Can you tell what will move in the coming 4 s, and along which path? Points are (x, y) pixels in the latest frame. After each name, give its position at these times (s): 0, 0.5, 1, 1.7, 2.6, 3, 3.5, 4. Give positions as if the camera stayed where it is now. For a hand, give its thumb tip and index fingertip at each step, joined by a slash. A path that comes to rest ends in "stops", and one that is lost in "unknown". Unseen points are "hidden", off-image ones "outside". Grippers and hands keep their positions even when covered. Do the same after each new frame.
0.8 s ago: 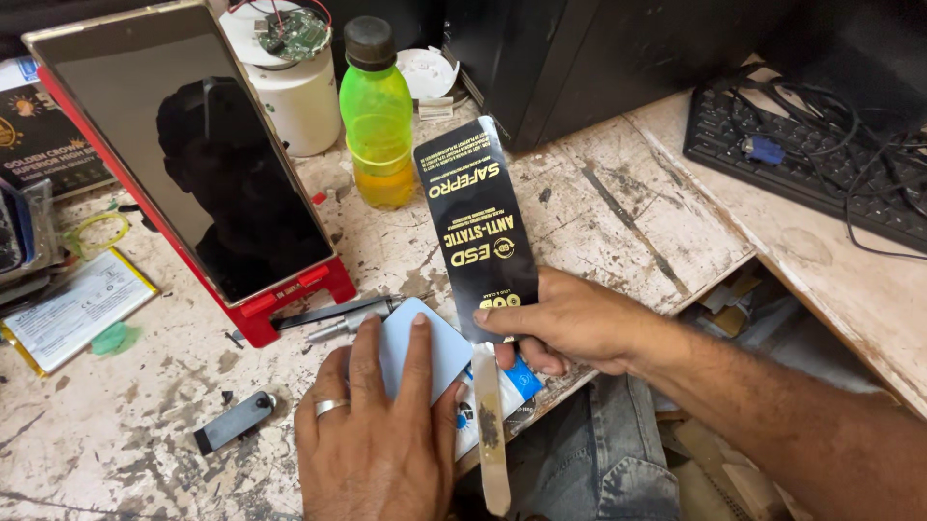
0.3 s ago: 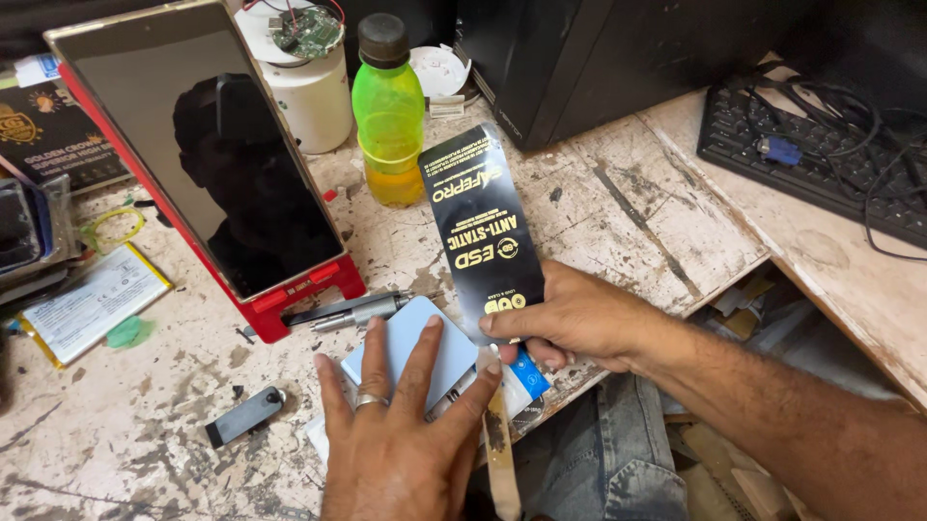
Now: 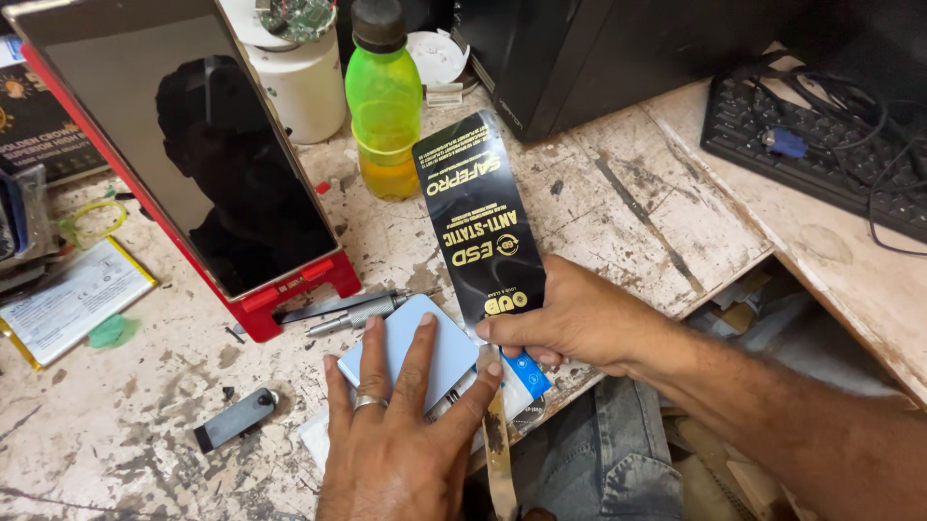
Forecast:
left hand: (486, 431)/(498, 371) (487, 429)/(504, 369) (476, 412)/(488, 353) (471, 391)/(415, 314) (471, 381)/(424, 304) (472, 384)/(433, 301) (474, 412)/(483, 348) (491, 441)/(499, 416)

